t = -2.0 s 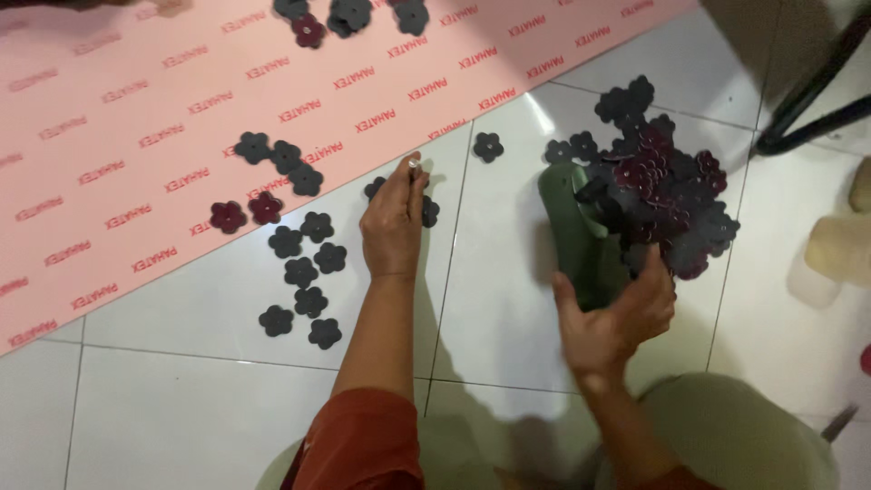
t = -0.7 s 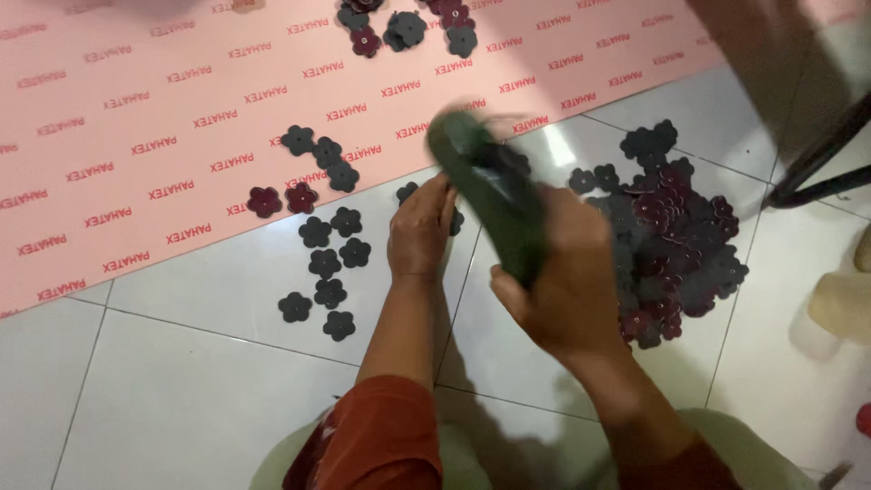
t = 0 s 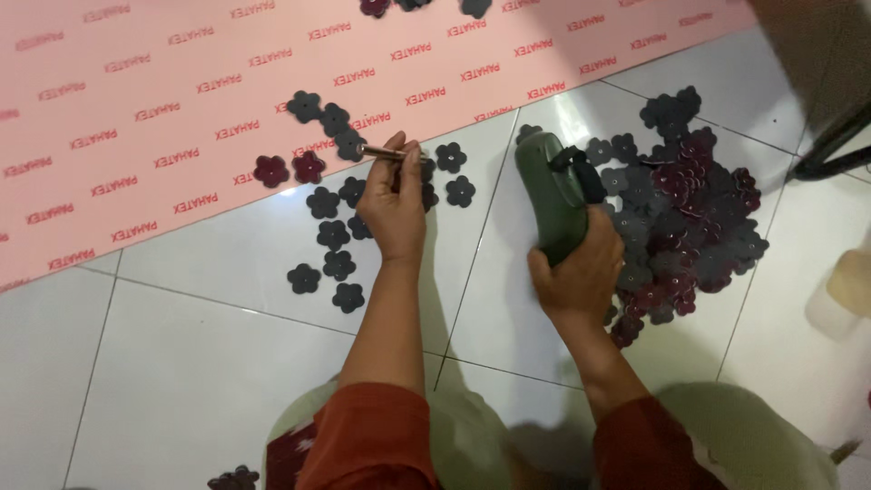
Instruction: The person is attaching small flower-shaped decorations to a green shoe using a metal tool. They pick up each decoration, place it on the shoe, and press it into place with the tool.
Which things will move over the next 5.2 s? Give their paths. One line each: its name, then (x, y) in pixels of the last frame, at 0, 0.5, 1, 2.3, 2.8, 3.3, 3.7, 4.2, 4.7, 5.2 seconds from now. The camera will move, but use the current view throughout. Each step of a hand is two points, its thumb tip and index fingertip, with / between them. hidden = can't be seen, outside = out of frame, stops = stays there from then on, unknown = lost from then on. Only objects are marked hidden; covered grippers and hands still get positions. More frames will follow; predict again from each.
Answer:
green shoe form with black strap: (555, 195) (554, 195) (553, 197) (509, 158) (557, 211) (552, 213) (551, 213) (551, 214) (592, 200) (555, 218)
metal punch rod: (386, 152) (383, 153) (397, 151) (399, 153) (434, 175) (430, 173) (433, 172) (451, 179) (465, 182) (451, 176)
left hand: (414, 146)/(402, 128) (412, 151)/(399, 134) (418, 151)/(408, 132) (418, 154)/(413, 140) (459, 179)/(452, 161) (455, 180)/(449, 161) (456, 179)/(448, 160) (465, 185)/(460, 167) (471, 189)/(466, 173) (465, 181)/(465, 168)
right hand: (539, 251)/(590, 206) (542, 250)/(588, 204) (541, 254)/(589, 207) (494, 236)/(542, 174) (537, 261)/(593, 225) (534, 262)/(589, 225) (535, 261)/(590, 222) (534, 263)/(588, 225) (542, 284)/(610, 227) (528, 267)/(568, 218)

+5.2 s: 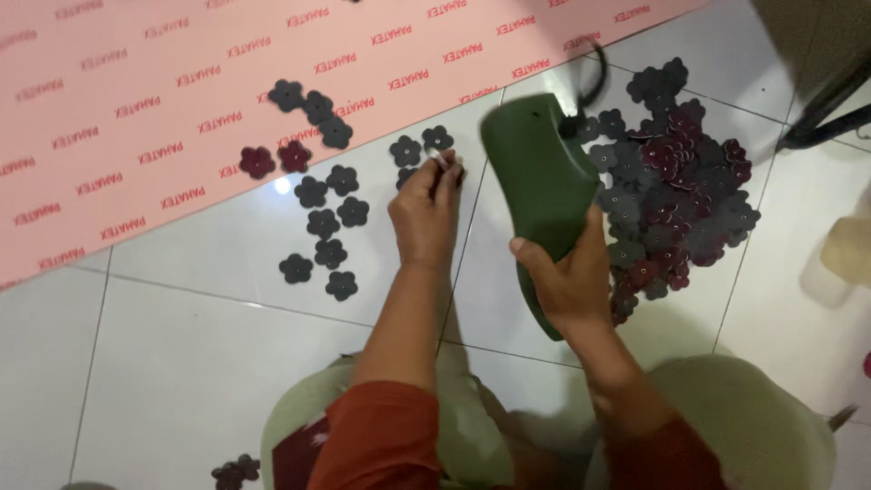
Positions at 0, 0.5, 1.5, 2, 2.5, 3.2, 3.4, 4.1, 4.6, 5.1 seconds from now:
green shoe form with black strap: (544, 197) (535, 206) (533, 207) (530, 207) (530, 174) (562, 208) stops
metal punch rod: (440, 161) (372, 169) (375, 168) (398, 171) (410, 166) (430, 143) (307, 144) (344, 148) (370, 158) (365, 157)
left hand: (454, 165)/(452, 152) (403, 166)/(392, 150) (405, 164)/(395, 150) (414, 170)/(407, 156) (420, 169)/(406, 152) (457, 144)/(448, 128) (332, 143)/(321, 127) (378, 134)/(370, 120) (401, 157)/(391, 142) (397, 154)/(386, 142)
right hand: (519, 247)/(557, 197) (524, 254)/(571, 210) (523, 254)/(572, 213) (520, 252)/(568, 209) (481, 257)/(505, 197) (548, 249)/(602, 215) stops

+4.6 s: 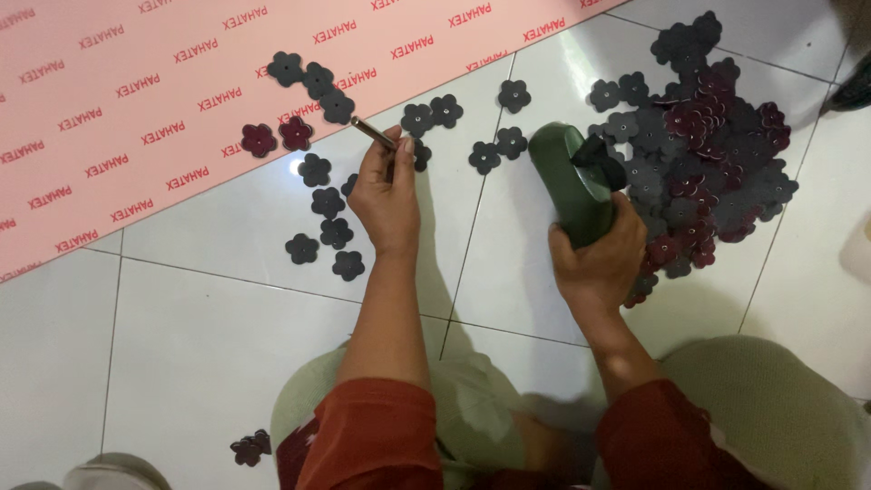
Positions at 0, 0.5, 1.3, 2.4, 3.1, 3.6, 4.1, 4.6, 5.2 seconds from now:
green shoe form with black strap: (572, 184) (572, 184) (571, 184) (555, 175) (576, 186) stops
metal punch rod: (374, 133) (369, 132) (395, 134) (424, 142) (372, 145) (350, 153) (366, 151) (371, 150) (375, 150)
left hand: (406, 131)/(396, 116) (402, 128)/(391, 116) (417, 135)/(406, 119) (435, 133)/(425, 119) (392, 139)/(382, 131) (382, 138)/(372, 126) (398, 144)/(387, 130) stops
right hand: (555, 230)/(618, 193) (556, 230)/(617, 194) (557, 231)/(615, 198) (536, 231)/(602, 186) (557, 224)/(615, 192) stops

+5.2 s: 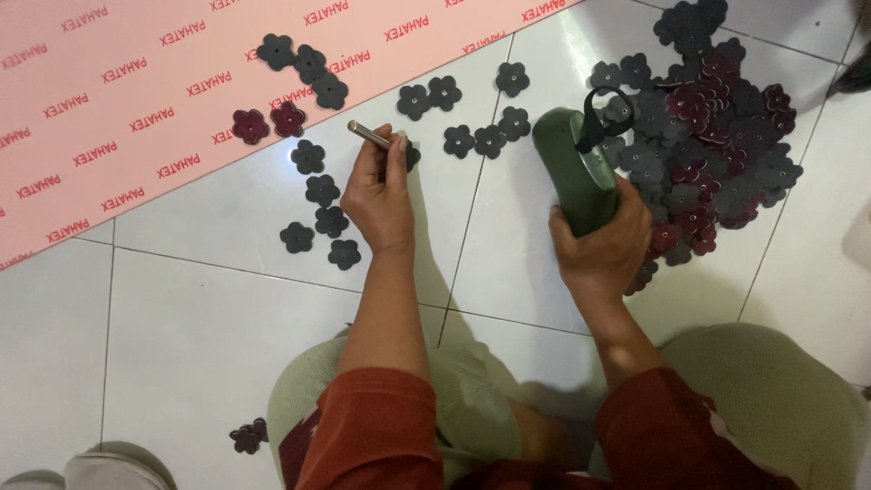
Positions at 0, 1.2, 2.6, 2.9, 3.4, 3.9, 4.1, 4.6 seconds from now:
green shoe form with black strap: (577, 170) (448, 137) (337, 197) stops
metal punch rod: (370, 136) (409, 135) (169, 96) (191, 97) (133, 125) (116, 153) (133, 147) (151, 161)
dark grey flower: (444, 93) (444, 93) (444, 93) (462, 83) hidden hidden hidden hidden
dark grey flower: (512, 78) (512, 78) (512, 78) (512, 78) (567, 70) hidden hidden hidden
dark grey flower: (459, 140) (459, 140) hidden (457, 164) hidden hidden hidden hidden
left hand: (400, 131)/(387, 118) (416, 137)/(403, 125) (200, 90)/(212, 75) (219, 93)/(231, 78) (164, 113)/(179, 95) (152, 139)/(162, 123) (159, 130)/(174, 116) (175, 143)/(189, 132)
right hand: (556, 211)/(618, 176) (462, 212)/(548, 123) (434, 132)/(420, 100) (424, 154)/(427, 94) (536, 134)/(594, 84) (402, 185)/(372, 164) (477, 158)/(449, 136) (427, 20)/outside

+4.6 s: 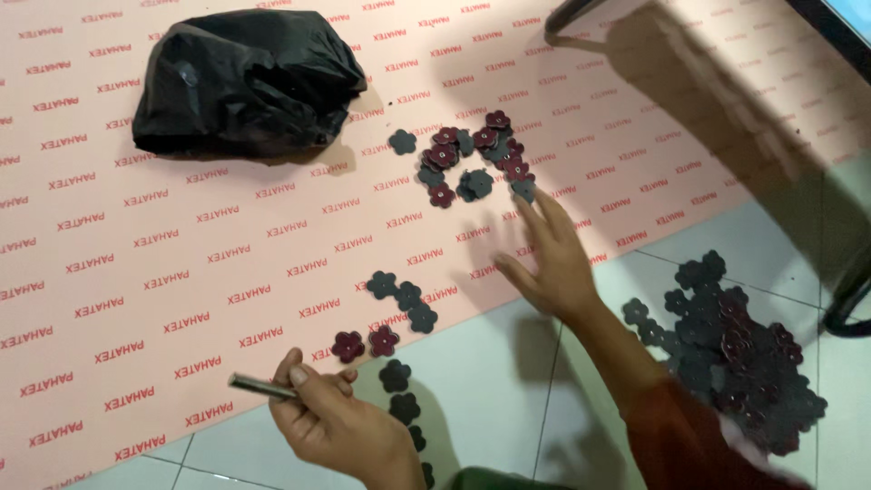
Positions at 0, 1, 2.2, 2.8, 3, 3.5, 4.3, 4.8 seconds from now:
metal punch rod: (267, 388) (271, 391) (260, 385) (256, 381) (254, 383) (256, 383) (442, 329) (454, 338)
dark grey flower: (421, 318) (423, 326) (440, 368) (440, 368) (440, 368) (440, 368) hidden hidden
dark grey flower: (408, 295) (409, 296) (409, 321) stops
bunch of maroon and grey flowers: (449, 166) (445, 291) (501, 359) stops
maroon flower with grey back: hidden hidden (521, 356) (536, 343) (532, 352) (529, 346) (528, 353) (497, 347)
left hand: (294, 373)/(301, 356) (298, 373)/(307, 356) (295, 371)/(301, 354) (292, 369)/(298, 352) (290, 371)/(297, 356) (290, 367)/(297, 353) (455, 329)/(462, 358) (492, 348)/(476, 361)
right hand: (497, 260)/(521, 201) (430, 305)/(423, 257) (520, 370)/(526, 346) (545, 358)/(545, 341) (545, 358)/(545, 343) (532, 356)/(536, 345) (531, 355)/(534, 343) (512, 376)/(512, 355)

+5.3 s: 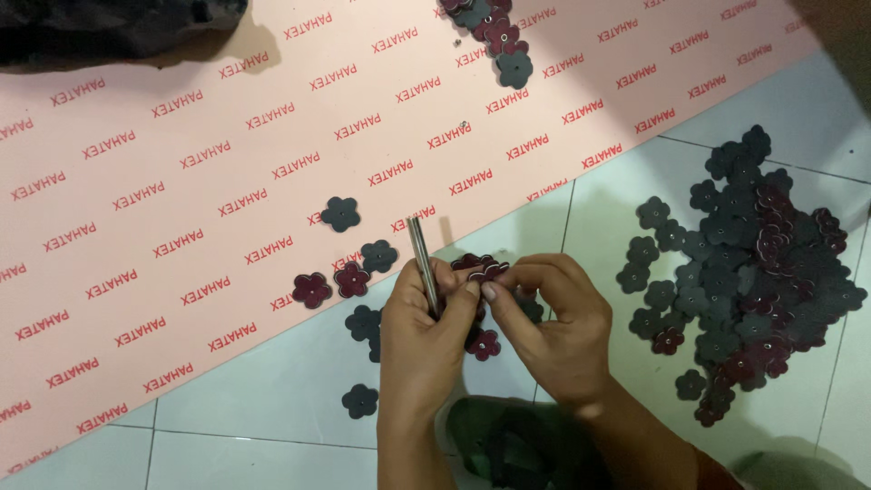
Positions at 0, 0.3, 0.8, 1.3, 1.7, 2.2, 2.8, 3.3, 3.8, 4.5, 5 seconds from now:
metal punch rod: (423, 265) (357, 268) (354, 270) (390, 265) (421, 266) (426, 263) (425, 263) (420, 263) (425, 262) (432, 263) (422, 262)
maroon flower with grey back: (486, 272) (430, 262) (424, 264) (456, 270) (478, 271) (482, 270) (479, 267) (478, 266) (475, 264) (486, 272) (494, 275)
left hand: (470, 281)/(455, 286) (419, 267)/(393, 278) (417, 268)/(392, 272) (447, 272)/(425, 276) (471, 276)/(453, 282) (476, 275)/(457, 279) (472, 279)/(457, 277) (466, 272)/(452, 277) (470, 273)/(457, 280) (478, 278)/(458, 275) (463, 268)/(443, 283)
right hand: (496, 288)/(507, 277) (577, 223)/(583, 207) (560, 292)/(557, 273) (546, 287)/(547, 274) (492, 294)/(495, 279) (497, 295)/(500, 277) (496, 295)/(499, 274) (502, 284)/(502, 263) (493, 285)/(495, 263) (504, 279)/(493, 269) (522, 269)/(522, 252)

